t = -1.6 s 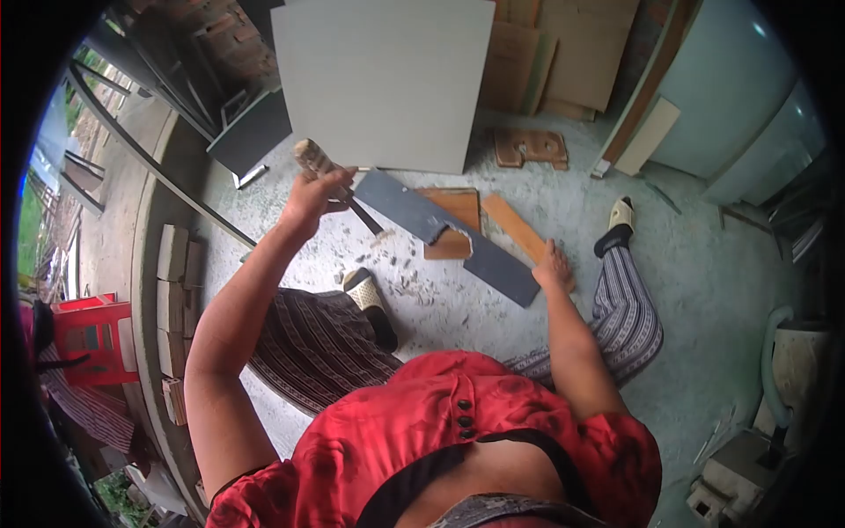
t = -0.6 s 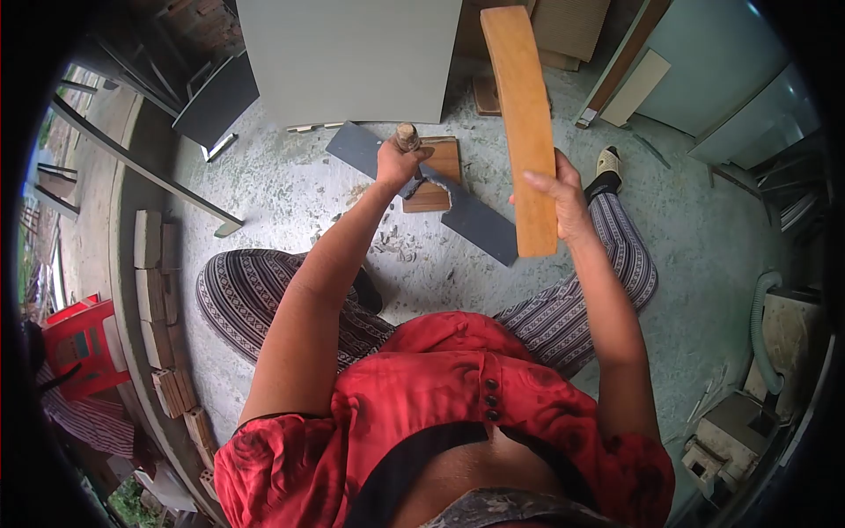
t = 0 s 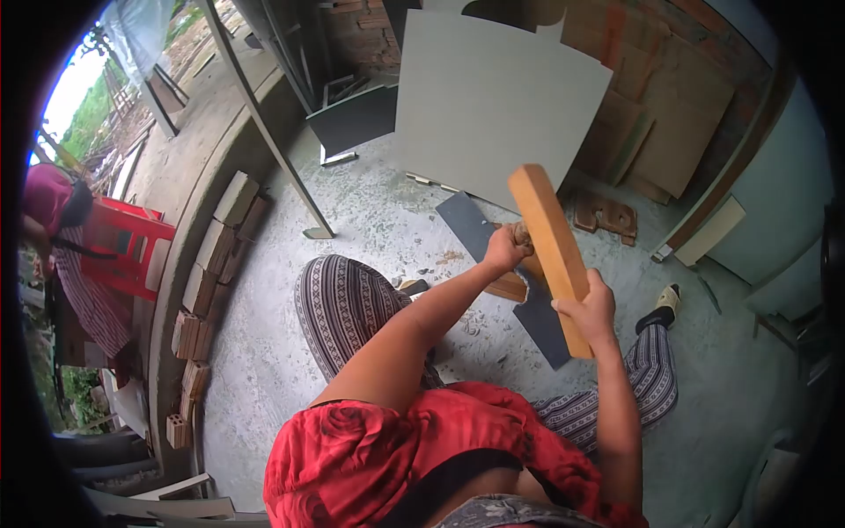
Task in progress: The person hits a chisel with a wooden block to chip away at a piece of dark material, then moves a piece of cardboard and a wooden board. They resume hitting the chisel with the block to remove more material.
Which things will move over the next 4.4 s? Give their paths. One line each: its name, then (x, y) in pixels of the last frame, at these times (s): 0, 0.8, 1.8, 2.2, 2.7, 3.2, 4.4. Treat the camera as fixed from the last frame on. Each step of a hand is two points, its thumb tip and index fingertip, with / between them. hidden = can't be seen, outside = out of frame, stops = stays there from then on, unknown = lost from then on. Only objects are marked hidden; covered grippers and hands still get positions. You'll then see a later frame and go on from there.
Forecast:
wooden-handled chisel: (519, 240) (514, 251) (512, 240) (518, 245) (518, 244) (514, 246) (540, 267)
long wooden striking block: (558, 257) (560, 246) (563, 271) (623, 265) (592, 231) (610, 256) (609, 304)
left hand: (533, 250)/(527, 236) (526, 255)/(523, 245) (525, 249)/(525, 241) (531, 249)/(524, 247) (531, 251)/(523, 250) (530, 253)/(521, 248) (535, 282)/(523, 268)
right hand: (560, 303)/(577, 276) (569, 304)/(592, 286) (562, 305)/(573, 283) (613, 302)/(621, 257) (582, 297)/(607, 270) (596, 286)/(611, 278) (537, 264)/(546, 250)

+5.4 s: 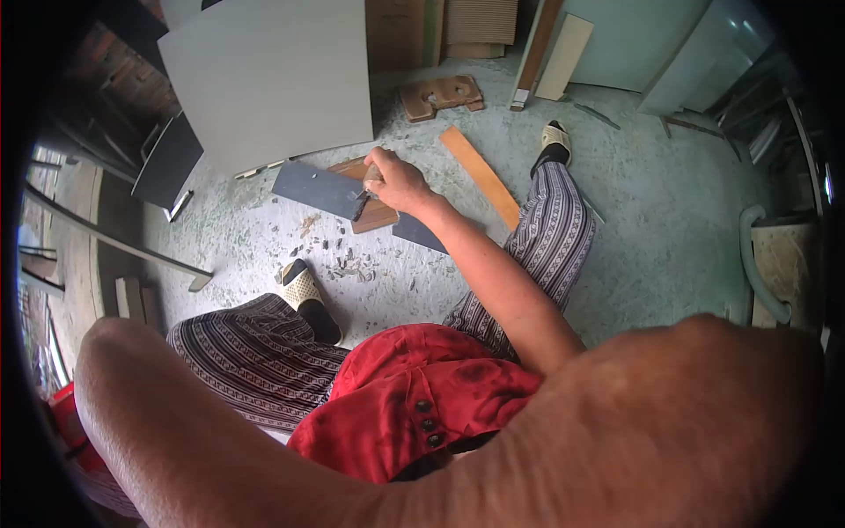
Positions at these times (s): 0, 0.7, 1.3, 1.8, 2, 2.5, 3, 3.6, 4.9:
wooden-handled chisel: (370, 185) (370, 173) (373, 167) (375, 162) (374, 163) (362, 173) (351, 183) (346, 176) (341, 179)
long wooden striking block: (482, 177) (482, 177) (482, 177) (482, 177) (482, 177) (482, 177) (482, 177) (482, 174) (387, 91)
left hand: outside (376, 335)/(368, 373) outside/(558, 432) (557, 525)/(593, 490) (560, 509)/(573, 486) (419, 206)/(446, 157) (372, 191)/(363, 160) (360, 184)/(358, 172) (356, 179)/(349, 174)
right hand: (369, 182)/(373, 163) (365, 183)/(367, 164) (363, 186)/(363, 164) (365, 185)/(367, 163) (364, 186)/(367, 167) (355, 185)/(359, 163) (348, 176)/(349, 160) (494, 208)/(506, 179) (390, 196)/(404, 147)

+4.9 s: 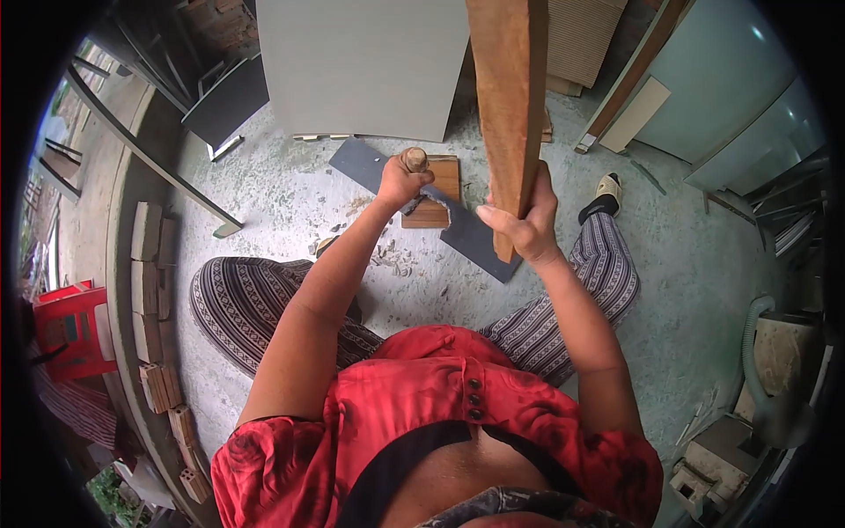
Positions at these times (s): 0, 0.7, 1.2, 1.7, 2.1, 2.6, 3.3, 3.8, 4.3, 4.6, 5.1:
long wooden striking block: (510, 112) (448, 168) (484, 137) (466, 123) (456, 146) (465, 161) (455, 150) (467, 134) (473, 152) (477, 135) (456, 127)
right hand: (486, 210)/(506, 169) (467, 224)/(479, 195) (489, 213)/(503, 177) (483, 212)/(497, 168) (471, 219)/(486, 181) (478, 221)/(494, 191) (471, 225)/(487, 186) (481, 218)/(499, 176) (486, 218)/(499, 186) (486, 217)/(500, 175) (473, 218)/(485, 173)

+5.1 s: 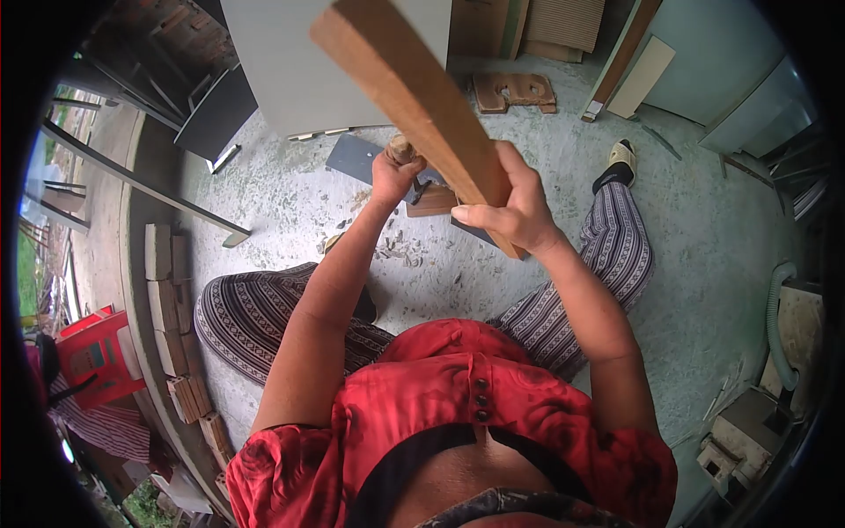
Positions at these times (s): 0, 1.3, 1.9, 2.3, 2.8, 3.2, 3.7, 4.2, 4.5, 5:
wooden-handled chisel: (407, 162) (406, 168) (410, 167) (412, 168) (411, 170) (401, 171) (401, 172) (399, 174) (382, 173) (359, 186)
long wooden striking block: (429, 116) (444, 118) (450, 136) (454, 168) (453, 165) (462, 137) (436, 161) (440, 164) (464, 141) (452, 148)
left hand: (422, 160)/(417, 152) (424, 165)/(417, 154) (430, 164)/(423, 157) (436, 168)/(429, 158) (426, 172)/(423, 165) (416, 167)/(408, 167) (422, 168)/(417, 160) (414, 168)/(410, 158) (390, 158)/(385, 161) (352, 169)/(352, 175)
right hand: (464, 213)/(474, 160) (468, 215)/(482, 158) (474, 208)/(486, 163) (476, 222)/(492, 184) (472, 217)/(488, 184) (482, 205)/(494, 165) (467, 222)/(480, 186) (463, 221)/(478, 188) (475, 203)/(484, 171) (466, 209)/(480, 181)

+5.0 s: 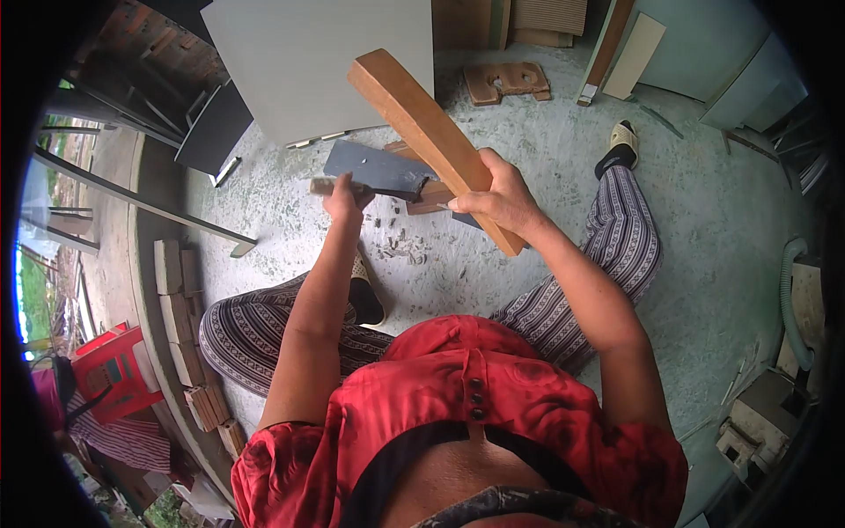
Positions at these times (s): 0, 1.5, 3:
wooden-handled chisel: (357, 189) (397, 176) (369, 179)
long wooden striking block: (438, 144) (425, 160) (452, 140)
left hand: (348, 172)/(349, 178) (419, 167)/(413, 154) (371, 165)/(368, 164)

